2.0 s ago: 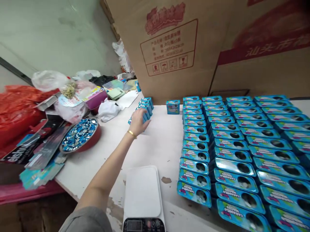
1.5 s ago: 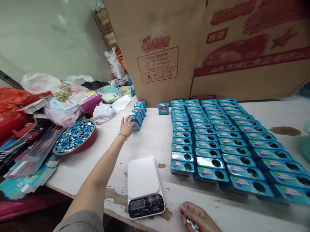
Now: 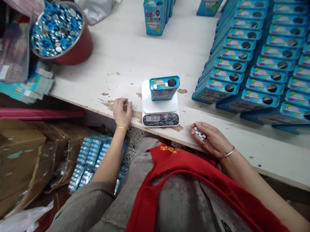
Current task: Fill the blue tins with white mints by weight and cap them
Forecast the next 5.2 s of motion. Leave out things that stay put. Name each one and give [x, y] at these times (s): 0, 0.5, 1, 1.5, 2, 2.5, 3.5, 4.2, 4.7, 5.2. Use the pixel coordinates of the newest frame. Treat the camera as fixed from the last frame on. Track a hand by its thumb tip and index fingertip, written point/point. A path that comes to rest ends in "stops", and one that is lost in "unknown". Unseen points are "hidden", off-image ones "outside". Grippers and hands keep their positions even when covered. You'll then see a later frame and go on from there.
blue candy tin: [164, 88] [164, 88] [164, 88] [164, 88] [164, 88] [164, 88] [164, 88] [157, 91] [209, 0] [209, 0]
handful of white mints: [200, 133] [194, 119] [184, 61] [177, 73] [204, 90] [197, 102] [188, 122] [197, 132] [196, 132] [193, 136]
left hand: [131, 103]/[129, 102] [124, 103]/[124, 102] [126, 103]/[126, 103] [125, 103]/[126, 103] [127, 103]/[128, 105] [127, 103]/[128, 104] [178, 105]/[174, 99] [165, 97]/[167, 79] [144, 86]/[142, 72] [137, 103]/[135, 98]
right hand: [195, 125]/[192, 128] [190, 109]/[187, 114] [168, 73]/[172, 78] [169, 84]/[164, 83] [197, 82]/[196, 86] [186, 92]/[188, 98] [187, 107]/[178, 117] [194, 121]/[189, 124] [193, 124]/[188, 126] [191, 128]/[187, 127]

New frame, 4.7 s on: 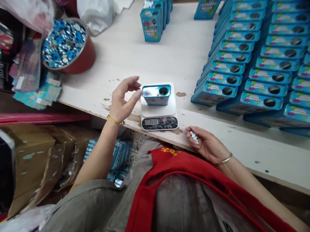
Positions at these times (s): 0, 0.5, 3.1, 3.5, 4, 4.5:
blue candy tin: [152, 25] [152, 25] [144, 21] [160, 97] [157, 97] [157, 97]
handful of white mints: [194, 137] [191, 141] [188, 136] [194, 143] [193, 143] hidden
left hand: [140, 93]/[138, 80] [136, 108]/[135, 103] [145, 26]/[148, 25] [161, 94]/[163, 87] [128, 104]/[123, 100] [129, 115]/[127, 112]
right hand: [191, 129]/[187, 131] [189, 132]/[185, 132] [185, 128]/[178, 132] [191, 130]/[184, 133] [189, 132]/[183, 133] [182, 109]/[180, 112]

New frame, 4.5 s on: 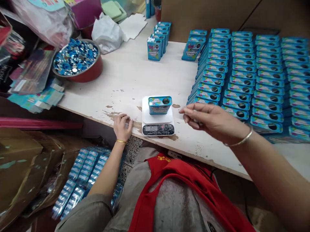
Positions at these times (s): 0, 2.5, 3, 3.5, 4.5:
blue candy tin: [160, 105] [178, 58] [188, 53] stops
blue candy tin: [154, 50] [154, 50] [151, 37] [154, 62] [160, 104]
handful of white mints: hidden [197, 132] [198, 132] [199, 132] [196, 151]
left hand: [131, 121]/[130, 119] [177, 61]/[178, 52] [164, 43]/[162, 32] [157, 62]/[156, 60] [130, 119]/[128, 118]
right hand: [182, 113]/[180, 116] [194, 121]/[189, 130] unknown

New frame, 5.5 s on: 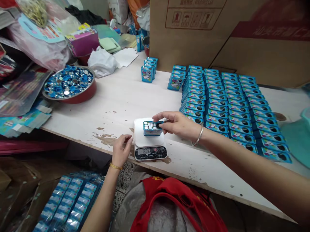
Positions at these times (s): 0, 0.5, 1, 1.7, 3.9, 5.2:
blue candy tin: [147, 74] [147, 74] [147, 74] [147, 74] [148, 83] [152, 127]
handful of white mints: [179, 145] [172, 126] [176, 127] [188, 154] [189, 147] hidden
left hand: [132, 139]/[133, 138] [131, 140]/[132, 139] [140, 141]/[134, 126] [161, 136]/[157, 116] [149, 82]/[147, 82] [123, 143]/[122, 142]
right hand: [160, 127]/[153, 122] [164, 122]/[160, 118] [168, 120]/[164, 116] [182, 145]/[177, 143] [186, 142]/[179, 143] [183, 139]/[177, 134]

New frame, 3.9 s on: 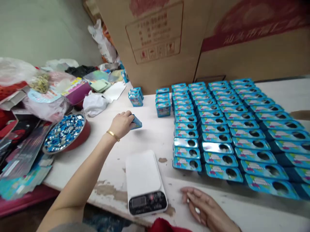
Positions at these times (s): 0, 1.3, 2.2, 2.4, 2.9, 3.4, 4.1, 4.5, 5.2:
blue candy tin: [135, 122] [145, 179] [145, 179] [141, 179] [143, 184] [140, 187] [137, 186] stops
handful of white mints: [197, 209] hidden [152, 221] [157, 214] [156, 206] [159, 207] [188, 229] [191, 231] [145, 200]
left hand: [135, 124]/[133, 124] [116, 206]/[116, 203] [144, 226]/[139, 202] [140, 197]/[130, 171] [134, 195]/[141, 189] [137, 195]/[136, 182] [106, 193]/[112, 181] [112, 195]/[117, 186] [125, 203]/[124, 185]
right hand: [189, 202]/[183, 200] [172, 222]/[166, 206] [151, 196]/[144, 207] [155, 196]/[149, 203] [156, 188]/[152, 194] [156, 193]/[153, 195] [182, 216]/[178, 209] [185, 215]/[182, 211] [139, 186]/[136, 186]

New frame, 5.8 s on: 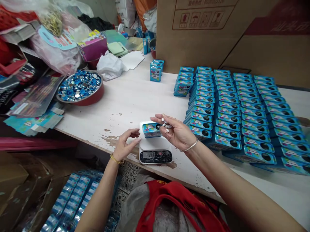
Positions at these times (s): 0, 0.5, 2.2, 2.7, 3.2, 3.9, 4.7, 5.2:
blue candy tin: [152, 130] [152, 130] [172, 93] [181, 91] stops
blue candy tin: [155, 74] [155, 74] [155, 74] [154, 65] [153, 89] [157, 131] [157, 131] [161, 127]
handful of white mints: [167, 125] [192, 156] [196, 160] [196, 160] [196, 160] [197, 170] [182, 143] [169, 141]
left hand: [140, 139]/[140, 130] [146, 135]/[145, 121] [173, 96]/[175, 88] [163, 70]/[160, 63] [156, 87]/[154, 87] [145, 127]/[141, 122] [146, 145]/[138, 128] [158, 132]/[168, 130]
right hand: [162, 115]/[157, 116] [189, 146]/[186, 148] [193, 147]/[186, 151] unknown

